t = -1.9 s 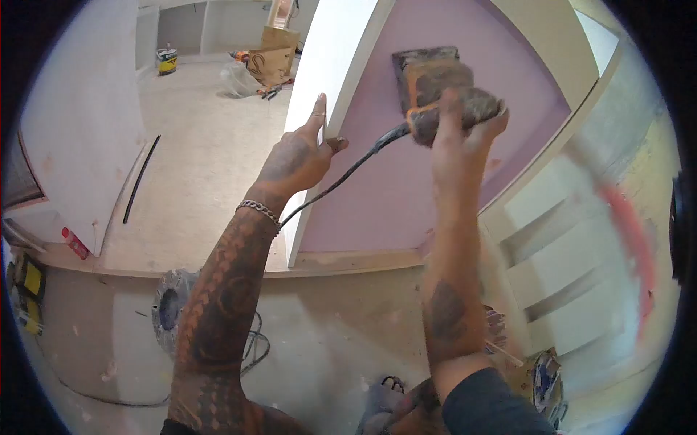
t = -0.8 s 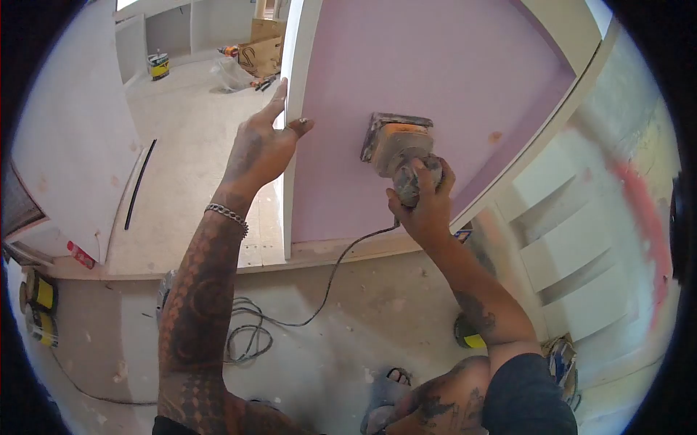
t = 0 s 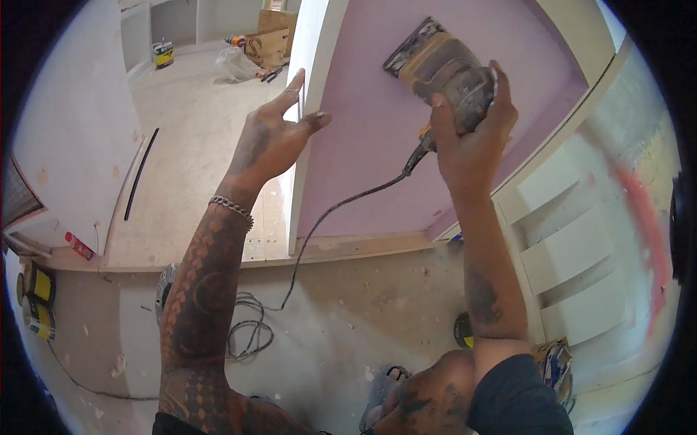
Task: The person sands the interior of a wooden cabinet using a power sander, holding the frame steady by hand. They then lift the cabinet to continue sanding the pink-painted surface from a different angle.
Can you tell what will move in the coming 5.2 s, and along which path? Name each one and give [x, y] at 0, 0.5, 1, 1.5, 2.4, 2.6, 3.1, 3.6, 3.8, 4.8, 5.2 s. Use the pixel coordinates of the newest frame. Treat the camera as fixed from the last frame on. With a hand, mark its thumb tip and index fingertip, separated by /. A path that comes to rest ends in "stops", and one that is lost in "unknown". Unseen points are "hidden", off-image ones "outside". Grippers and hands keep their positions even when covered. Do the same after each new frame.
orange and gray corded power sander: [445, 76] [426, 98] [397, 116] [483, 76] [496, 37] [483, 16] [478, 19] [515, 49] [518, 44] outside [514, 21]
right hand: [432, 103]/[493, 65] [415, 133]/[467, 94] [385, 165]/[412, 116] [491, 89]/[539, 82] [514, 29]/[556, 46] [492, 6]/[546, 20] [488, 18]/[546, 20] [547, 49]/[572, 80] [559, 46]/[567, 72] outside/[511, 3] [550, 18]/[552, 34]

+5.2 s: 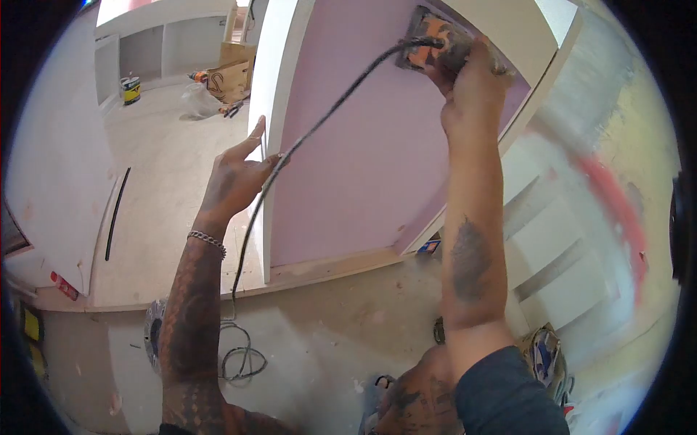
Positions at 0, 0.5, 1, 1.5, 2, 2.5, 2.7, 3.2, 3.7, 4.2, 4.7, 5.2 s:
orange and gray corded power sander: [445, 48] [496, 82] [480, 75] [413, 59] [466, 111] [480, 129] [476, 123] [462, 98] [414, 78] [431, 79] [376, 121] [326, 205]
left hand: [286, 157]/[263, 122] [284, 157]/[260, 126] [286, 158]/[261, 128] [280, 130]/[256, 96] [356, 144]/[367, 103] [385, 72]/[390, 27] [381, 87]/[386, 43] [361, 149]/[364, 105] [329, 197]/[337, 164] [277, 148]/[258, 117] [282, 157]/[262, 126] [280, 156]/[261, 128]
right hand: [477, 40]/[482, 52] [528, 89]/[520, 92] [512, 78]/[516, 87] [408, 69]/[470, 62] [460, 124]/[499, 110] [493, 131]/[511, 139] [488, 126]/[507, 134] [452, 101]/[491, 96] [394, 98]/[438, 57] [431, 74]/[474, 70] [368, 148]/[407, 106] [326, 248]/[314, 233]

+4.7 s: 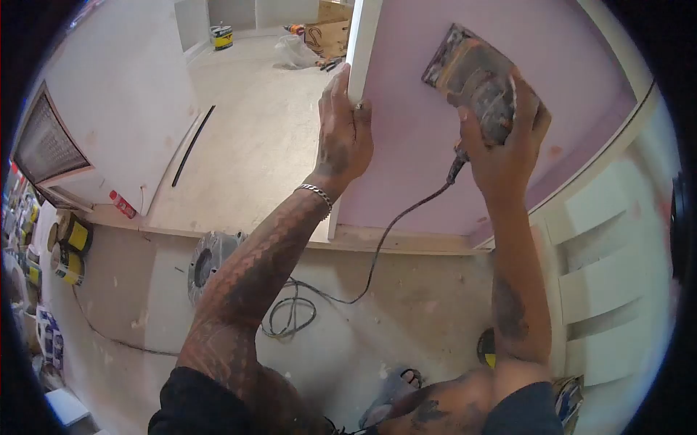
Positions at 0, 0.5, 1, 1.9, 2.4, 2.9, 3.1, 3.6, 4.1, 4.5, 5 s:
orange and gray corded power sander: [475, 79] [407, 170] [443, 109] [396, 176] [466, 157] [547, 127] [527, 141] [483, 181] [527, 159] [564, 145] [508, 163]
right hand: [463, 111]/[512, 69] [397, 217]/[387, 197] [422, 151]/[449, 108] [388, 222]/[376, 204] [446, 198]/[468, 166] [547, 134]/[585, 132] [515, 161]/[558, 145] [469, 224]/[481, 203] [513, 185]/[551, 169] [575, 150]/[596, 162] [493, 187]/[529, 170]

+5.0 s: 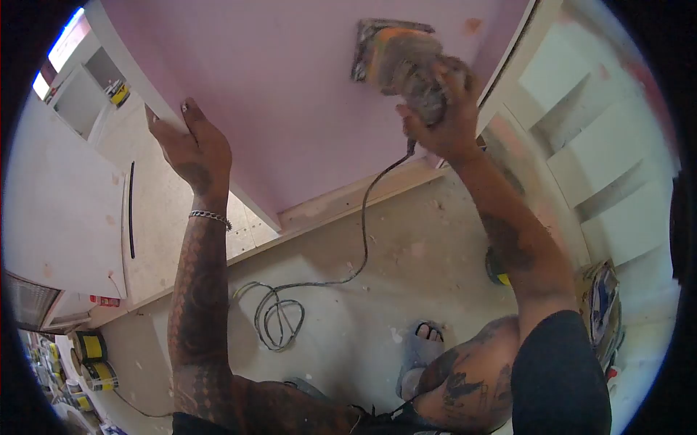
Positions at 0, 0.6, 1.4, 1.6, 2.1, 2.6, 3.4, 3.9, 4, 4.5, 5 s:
orange and gray corded power sander: [406, 64] [413, 69] [373, 36] [375, 59] [457, 43] [482, 7] [499, 16] [503, 11] [503, 11] [488, 40] [472, 77]
right hand: [404, 102]/[438, 60] [411, 113]/[439, 68] [356, 76]/[414, 17] [364, 106]/[410, 47] [452, 60]/[510, 44] [502, 4]/[537, 25] [532, 20]/[535, 43] [535, 14]/[543, 38] [535, 14]/[544, 40] [514, 46]/[529, 65] [486, 86]/[509, 96]

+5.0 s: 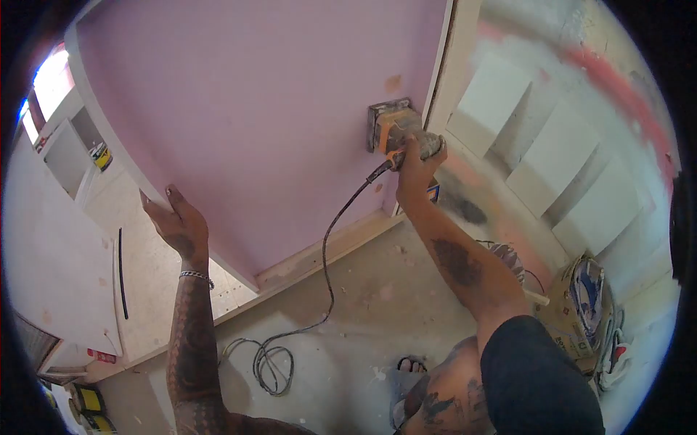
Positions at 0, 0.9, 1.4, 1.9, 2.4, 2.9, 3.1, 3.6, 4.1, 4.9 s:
orange and gray corded power sander: [400, 129] [403, 110] [398, 104] [374, 100] [394, 114] [399, 116] [399, 112] [403, 106] [408, 85] [408, 69]
right hand: [411, 136]/[437, 137] [411, 114]/[443, 114] [407, 110]/[445, 102] [374, 119]/[419, 94] [401, 119]/[436, 117] [408, 120]/[439, 124] [407, 118]/[442, 116] [412, 111]/[447, 109] [422, 83]/[453, 91] [423, 64]/[455, 75]

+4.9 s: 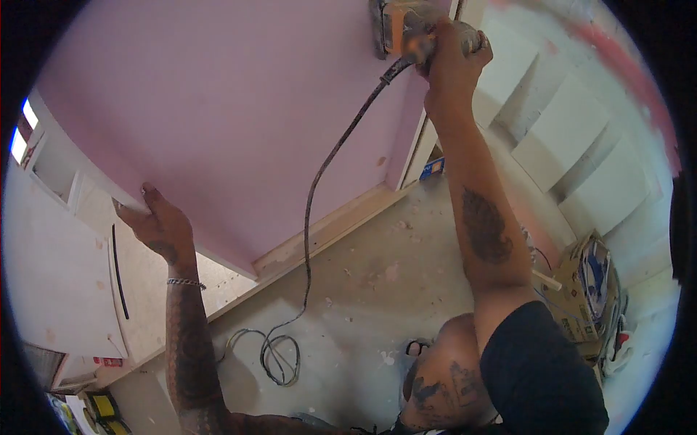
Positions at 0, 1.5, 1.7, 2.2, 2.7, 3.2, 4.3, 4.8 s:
orange and gray corded power sander: [417, 28] [403, 83] [404, 79] [411, 70] [410, 51] [350, 60] [405, 19] [331, 14]
right hand: [438, 22]/[471, 38] [416, 92]/[450, 89] [417, 85]/[452, 85] [423, 72]/[451, 80] [422, 51]/[456, 55] [349, 90]/[409, 47] [430, 10]/[458, 26] [354, 6]/[414, 17]

